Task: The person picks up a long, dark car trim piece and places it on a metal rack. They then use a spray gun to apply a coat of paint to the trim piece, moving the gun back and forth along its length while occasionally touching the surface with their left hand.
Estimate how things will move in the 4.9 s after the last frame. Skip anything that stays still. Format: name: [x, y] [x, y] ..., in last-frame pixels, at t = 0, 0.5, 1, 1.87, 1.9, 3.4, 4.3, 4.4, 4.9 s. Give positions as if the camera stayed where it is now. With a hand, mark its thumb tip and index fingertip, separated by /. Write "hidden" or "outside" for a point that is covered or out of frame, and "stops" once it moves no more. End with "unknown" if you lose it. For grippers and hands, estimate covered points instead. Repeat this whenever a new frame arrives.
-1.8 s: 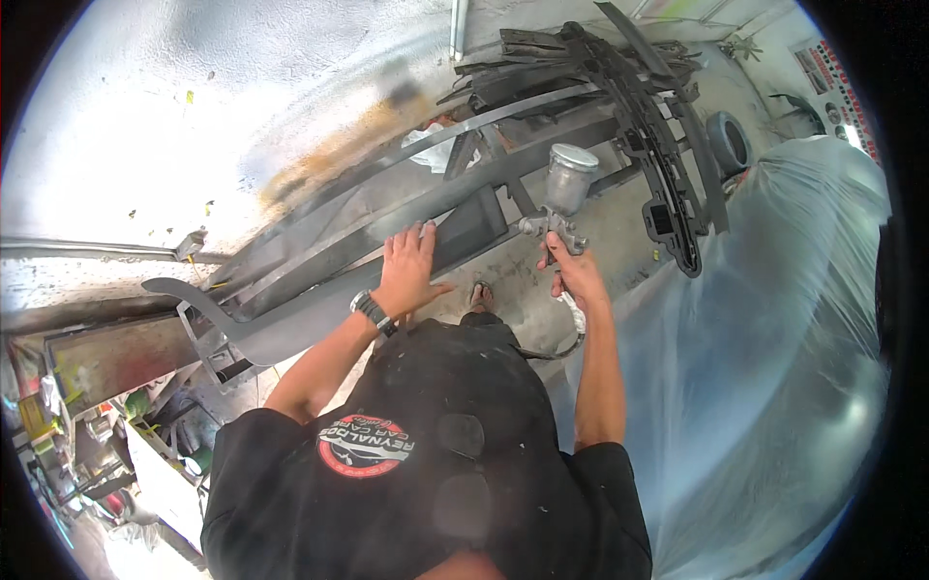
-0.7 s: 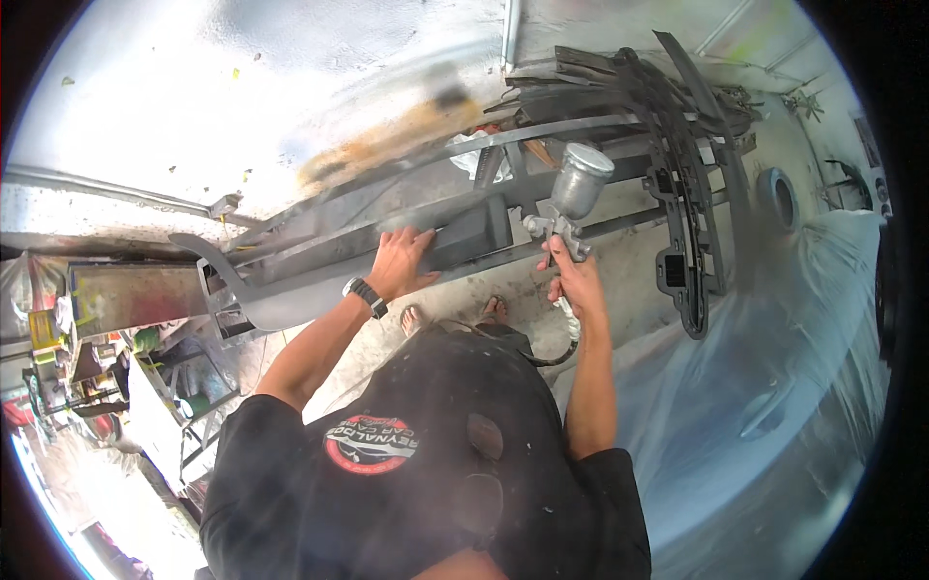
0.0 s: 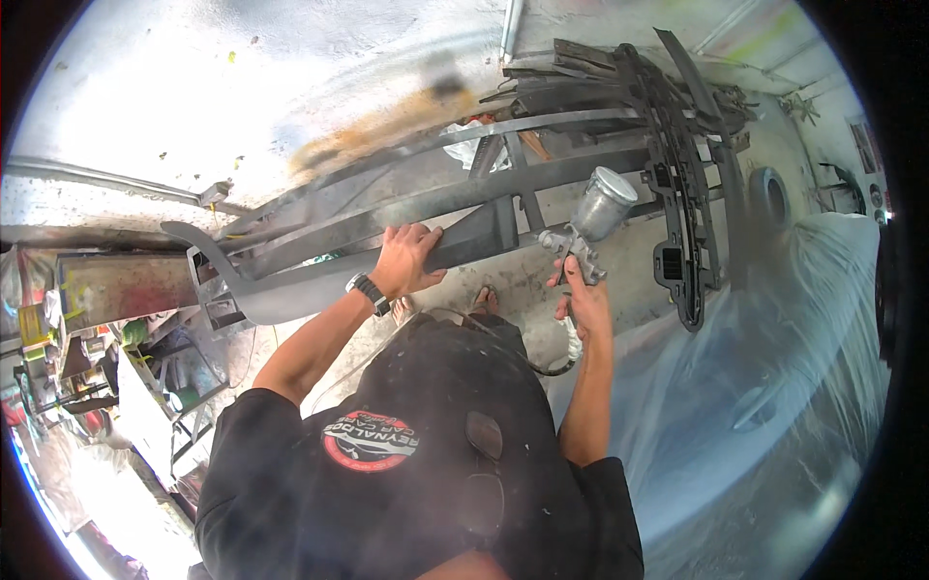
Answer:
silver paint spray gun with cup: [582, 236] [499, 252] [462, 254] [522, 251] [515, 252] [386, 246] [395, 252] [390, 254] [486, 258]
left hand: [440, 274]/[440, 231] [466, 271]/[466, 227] [344, 314]/[316, 267] [416, 320]/[404, 265] [396, 323]/[375, 271] [300, 299]/[255, 282] [303, 298]/[268, 272] [342, 303]/[304, 271] [464, 304]/[444, 252]
right hand: [573, 255]/[559, 265] [494, 285]/[493, 292] [455, 291]/[463, 307] [513, 289]/[510, 290] [506, 288]/[504, 290] [384, 281]/[400, 299] [399, 288]/[412, 307] [393, 290]/[407, 308] [477, 302]/[480, 313]

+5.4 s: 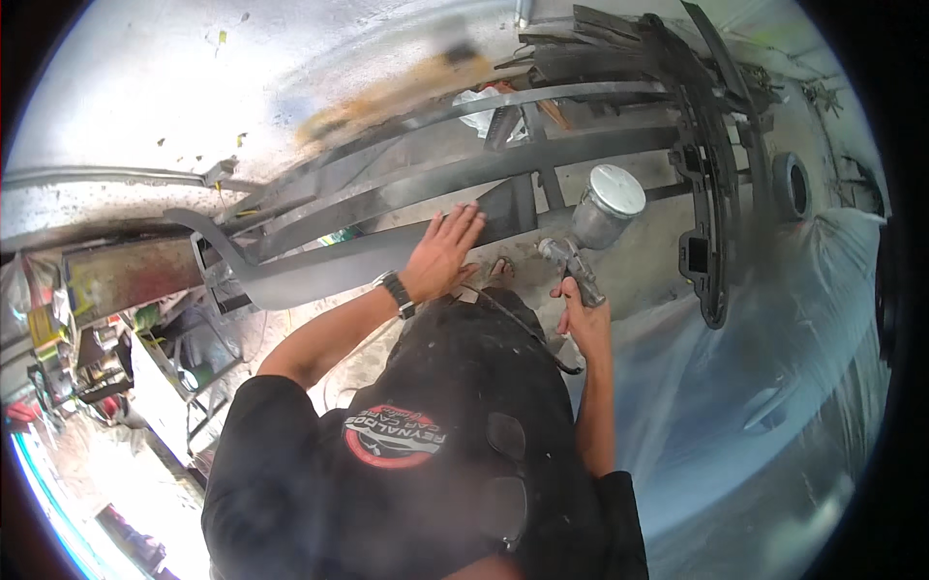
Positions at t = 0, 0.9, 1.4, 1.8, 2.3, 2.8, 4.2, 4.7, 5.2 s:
silver paint spray gun with cup: [582, 244] [587, 229] [589, 228] [587, 232] [588, 235] [581, 228] [527, 226] [503, 237] [496, 239]
left hand: [482, 266]/[487, 215] [510, 240]/[518, 191] [498, 281]/[515, 237] [512, 274]/[526, 227] [530, 227]/[535, 185] [522, 230]/[526, 182] [408, 275]/[386, 220] [483, 272]/[467, 223] [366, 281]/[334, 251]
right hand: [567, 277]/[559, 281] [571, 263]/[563, 270] [573, 262]/[562, 275] [572, 264]/[562, 275] [572, 269]/[562, 281] [565, 263]/[557, 276] [519, 266]/[520, 277] [497, 282]/[504, 292] [494, 280]/[495, 289]

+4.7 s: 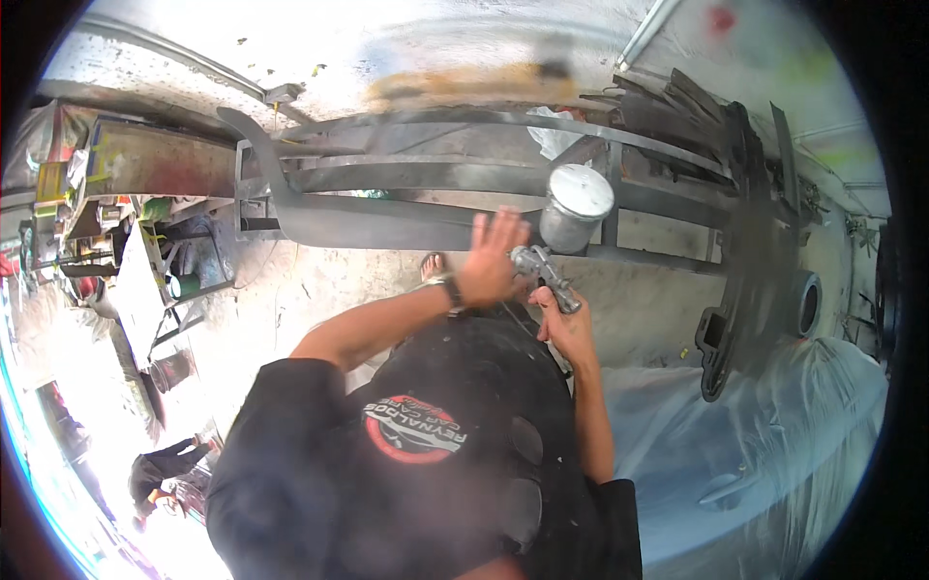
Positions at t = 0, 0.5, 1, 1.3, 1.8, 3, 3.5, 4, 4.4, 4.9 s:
silver paint spray gun with cup: [555, 249] [549, 249] [391, 209] [378, 210] [325, 196] [273, 143] [275, 142] [283, 141] [287, 149] [302, 169]
left hand: [515, 277]/[519, 226] [402, 247]/[380, 208] [358, 230]/[339, 197] [368, 238]/[343, 205] [317, 215]/[301, 185] [249, 101]/[237, 101] [288, 158]/[272, 142] [293, 203]/[297, 173] [266, 139]/[268, 110] [299, 204]/[310, 172]
right hand: [538, 288]/[536, 300] [536, 286]/[531, 295] [389, 250]/[401, 259] [372, 248]/[387, 260] [318, 228]/[333, 242] [254, 166]/[277, 175] [255, 166]/[279, 174] [264, 163]/[284, 173] [268, 170]/[289, 180] [281, 197]/[302, 205]

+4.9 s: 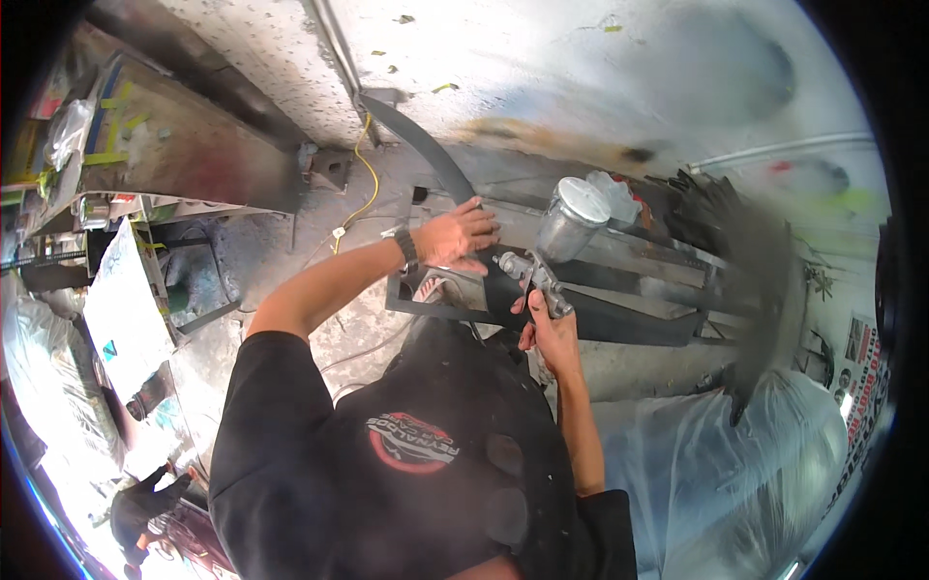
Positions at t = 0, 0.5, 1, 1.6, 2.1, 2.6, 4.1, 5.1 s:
silver paint spray gun with cup: [549, 260] [608, 333] [668, 363] [664, 382] [662, 381] [665, 374] [628, 339] [690, 382]
left hand: [480, 274]/[495, 237] [530, 328]/[548, 287] [609, 328]/[633, 299] [663, 314]/[673, 278] [664, 307]/[673, 291] [608, 314]/[639, 294] [509, 307]/[490, 264] [646, 339]/[666, 310]
right hand: [535, 291]/[523, 291] [596, 361]/[584, 370] [653, 377]/[640, 371] [654, 392]/[636, 392] [652, 391]/[634, 390] [652, 386]/[638, 384] [620, 365]/[594, 370] [679, 398]/[660, 399]

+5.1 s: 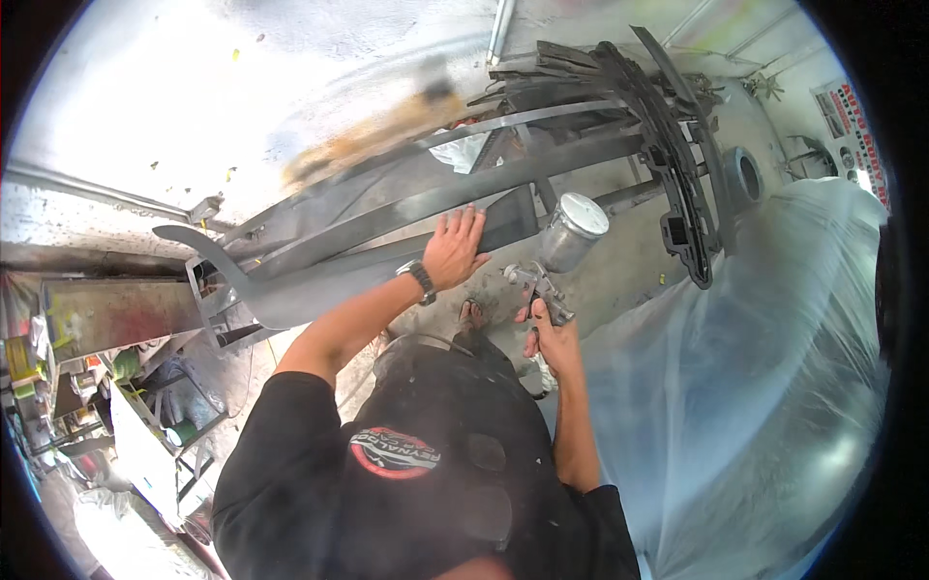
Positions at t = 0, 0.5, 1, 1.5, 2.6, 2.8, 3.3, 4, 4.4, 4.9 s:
silver paint spray gun with cup: [550, 268] [546, 256] [432, 264] [482, 265] [557, 253] [569, 251] [569, 247] [491, 248] [388, 262] [369, 290]
left hand: [486, 256]/[479, 211] [437, 276]/[423, 231] [329, 295]/[289, 278] [479, 292]/[466, 253] [485, 253]/[474, 210] [505, 238]/[501, 197] [511, 236]/[518, 205] [381, 299]/[360, 253] [290, 303]/[272, 267] [253, 246]/[225, 231]
right hand: [536, 298]/[524, 313] [536, 284]/[525, 281] [436, 298]/[443, 316] [481, 302]/[477, 308] [548, 278]/[538, 278] [560, 273]/[547, 277] [557, 268]/[543, 279] [492, 286]/[486, 300] [393, 302]/[398, 310] [370, 333]/[370, 335]

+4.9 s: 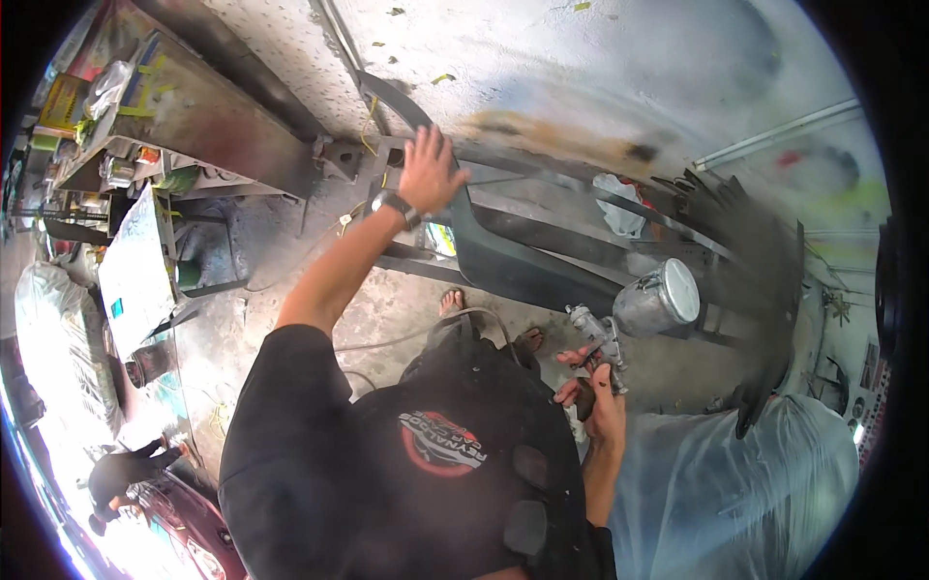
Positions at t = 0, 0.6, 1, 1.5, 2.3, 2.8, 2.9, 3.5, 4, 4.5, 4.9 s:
silver paint spray gun with cup: [620, 323] [600, 309] [533, 253] [503, 194] [468, 154] [468, 154] [472, 157] [450, 133] [458, 134] [449, 136] [447, 140]
left hand: [465, 173]/[443, 135] [477, 250]/[446, 229] [480, 267]/[487, 237] [458, 213]/[476, 197] [378, 101]/[386, 80] [353, 106]/[352, 98] [359, 107]/[359, 95] [430, 163]/[445, 125] [376, 90]/[376, 77] [393, 113]/[398, 120] [392, 108]/[398, 114]
right hand: [609, 360]/[583, 351] [594, 339]/[569, 338] [528, 280]/[510, 283] [494, 210]/[479, 223] [455, 167]/[447, 186] [449, 161]/[447, 187] [452, 165]/[450, 188] [435, 143]/[432, 168] [440, 146]/[440, 168] [431, 150]/[432, 172] [431, 155]/[430, 177]

